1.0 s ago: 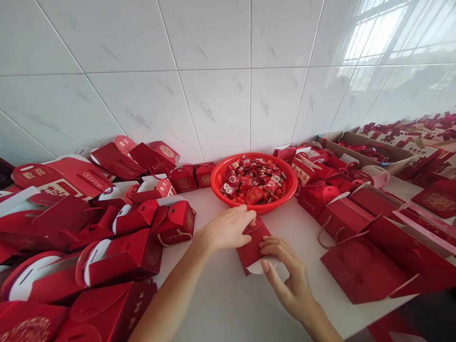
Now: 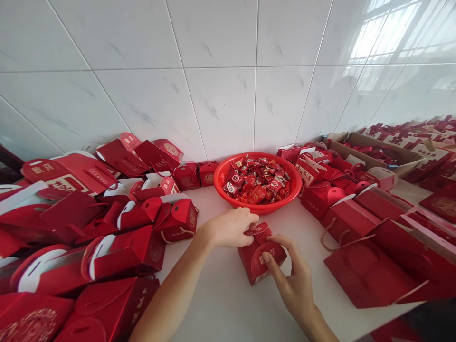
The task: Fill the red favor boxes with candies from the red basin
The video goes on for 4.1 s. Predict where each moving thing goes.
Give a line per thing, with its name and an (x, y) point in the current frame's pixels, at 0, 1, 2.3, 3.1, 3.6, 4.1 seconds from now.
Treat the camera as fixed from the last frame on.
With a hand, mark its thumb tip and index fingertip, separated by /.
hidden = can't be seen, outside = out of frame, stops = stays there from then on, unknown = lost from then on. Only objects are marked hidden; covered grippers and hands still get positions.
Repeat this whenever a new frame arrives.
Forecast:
red favor box with gold characters: (260, 254) (264, 249) (335, 229) (335, 234) stops
left hand: (248, 239)/(248, 236) (262, 244)/(256, 236) (339, 235)/(334, 219) (314, 235)/(314, 212) (196, 161)/(195, 156) unknown
right hand: (267, 253)/(269, 239) (286, 262)/(288, 248) (358, 295)/(356, 285) (283, 255)/(278, 256) (211, 279)/(210, 284) (211, 273)/(210, 279)

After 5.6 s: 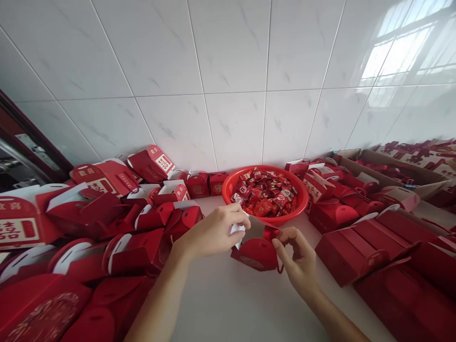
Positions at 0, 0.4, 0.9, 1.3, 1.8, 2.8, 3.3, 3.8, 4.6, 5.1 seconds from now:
red favor box with cord handle and round gold emblem: (255, 246) (247, 251) (248, 254) (242, 253) (239, 256) (240, 253) stops
left hand: (242, 231)/(247, 235) (242, 251)/(247, 236) (240, 275)/(249, 238) (232, 272)/(242, 223) (231, 272)/(239, 232) (238, 224)/(239, 213) (226, 191)/(215, 204) (239, 196)/(239, 201) (249, 190)/(246, 190) (243, 184)/(244, 186)
right hand: (276, 238)/(279, 247) (251, 266)/(249, 237) (246, 274)/(257, 256) (257, 250)/(266, 252) (258, 254)/(260, 250) (262, 249)/(263, 234) (276, 228)/(275, 222) (271, 185)/(270, 184) stops

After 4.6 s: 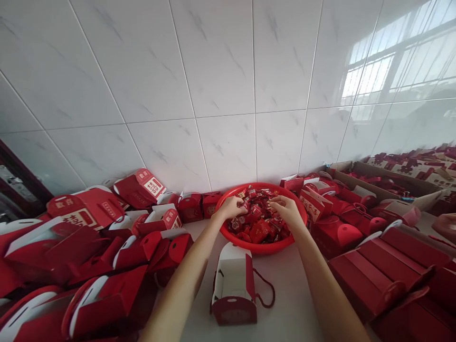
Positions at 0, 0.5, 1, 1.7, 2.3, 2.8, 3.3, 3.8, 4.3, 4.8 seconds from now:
handful of red wrapped candies: hidden hidden hidden (255, 205) (270, 199) stops
left hand: (244, 211)/(241, 211) (238, 205)/(239, 207) (245, 215)/(243, 213) (256, 199)/(254, 204) (241, 214)/(249, 210) (238, 199)/(245, 196) (246, 209)/(243, 208) unknown
right hand: (269, 203)/(269, 203) (269, 204)/(269, 204) (268, 205)/(268, 205) (255, 208)/(255, 206) (266, 201)/(268, 201) (267, 202)/(271, 200) (267, 202)/(268, 200) (266, 203)/(268, 202) (265, 202)/(268, 201) (266, 196)/(266, 199)

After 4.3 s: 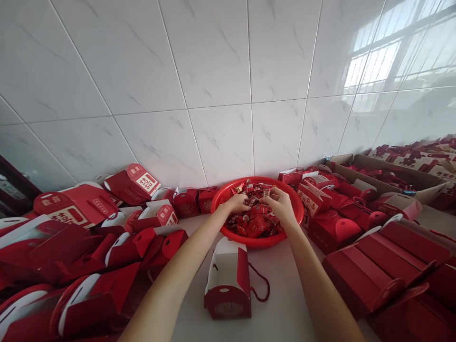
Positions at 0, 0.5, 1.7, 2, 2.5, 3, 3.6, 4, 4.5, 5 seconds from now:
handful of red wrapped candies: (266, 195) (267, 193) (258, 192) (270, 191) (270, 193) (269, 192) (267, 193) stops
dark red candy packet with round white emblem: hidden hidden hidden hidden hidden hidden hidden hidden (245, 226) (243, 199)
left hand: (252, 207)/(249, 204) (242, 191)/(245, 190) (248, 195)/(252, 190) (244, 206)/(250, 206) (245, 213)/(243, 211) (241, 203)/(243, 191) (244, 199)/(244, 193) (248, 203)/(245, 196) (249, 228)/(250, 217) (245, 200)/(243, 188)
right hand: (262, 197)/(265, 196) (262, 191)/(262, 194) (254, 192)/(254, 191) (266, 188)/(270, 189) (268, 189)/(272, 190) (266, 190)/(271, 190) (264, 191)/(269, 191) (262, 191)/(268, 191) (263, 191)/(269, 191) (260, 192)/(263, 192)

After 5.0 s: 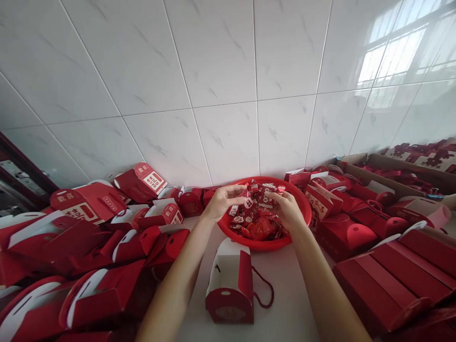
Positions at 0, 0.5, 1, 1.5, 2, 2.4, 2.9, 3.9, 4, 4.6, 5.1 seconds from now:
handful of red wrapped candies: (269, 196) (263, 200) (264, 198) (265, 198) (263, 200) (263, 200) (267, 199) (266, 199) (266, 199) (260, 200) (266, 197)
dark red candy packet with round white emblem: (247, 199) (245, 197) (243, 189) (242, 191) (239, 192) (239, 192) (237, 192) (240, 195) (241, 196) hidden hidden
left hand: (249, 201)/(247, 189) (244, 193)/(240, 185) (246, 192)/(244, 185) (244, 194)/(244, 187) (233, 188)/(236, 195) (231, 188)/(233, 201) (229, 186)/(224, 203) (233, 187)/(224, 207) (234, 188)/(223, 208) (233, 187)/(236, 186) (238, 216)/(249, 213)
right hand: (264, 193)/(268, 193) (258, 198)/(265, 200) (260, 192)/(260, 191) (262, 197)/(262, 197) (261, 200)/(261, 199) (260, 200)/(262, 201) (265, 198)/(262, 195) (263, 198)/(260, 194) (263, 197)/(260, 192) (256, 199)/(258, 194) (264, 196)/(268, 194)

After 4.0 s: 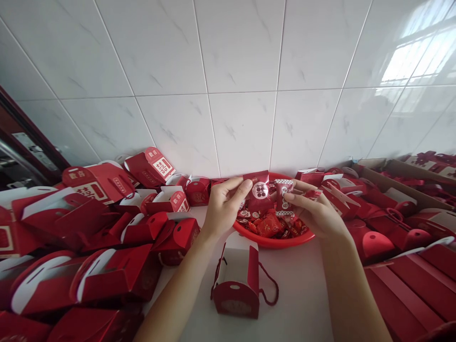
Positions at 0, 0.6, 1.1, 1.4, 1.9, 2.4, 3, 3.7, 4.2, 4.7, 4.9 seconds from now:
handful of red wrapped candies: (286, 196) (277, 196) (282, 194) (284, 195) (284, 194) (284, 194) (284, 193) (283, 194) (281, 195) (270, 199) (267, 202)
dark red candy packet with white emblem: hidden hidden hidden hidden hidden hidden hidden hidden (253, 191) (251, 200) (253, 200)
left hand: (253, 181)/(238, 201) (249, 179)/(251, 179) (245, 210)/(256, 208) (248, 220)/(258, 206) (257, 215)/(253, 213) (258, 202)/(250, 211) (247, 213)/(251, 215) (247, 216)/(249, 214) (259, 191)/(252, 191) (255, 192)/(258, 196) (261, 198)/(263, 202)
right hand: (283, 193)/(279, 188) (274, 195)/(274, 189) (281, 192)/(284, 190) (282, 192)/(286, 191) (283, 192)/(287, 191) (283, 192)/(285, 191) (284, 192)/(287, 191) (283, 193)/(287, 193) (281, 194)/(284, 193) (273, 198)/(274, 192) (266, 200)/(265, 196)

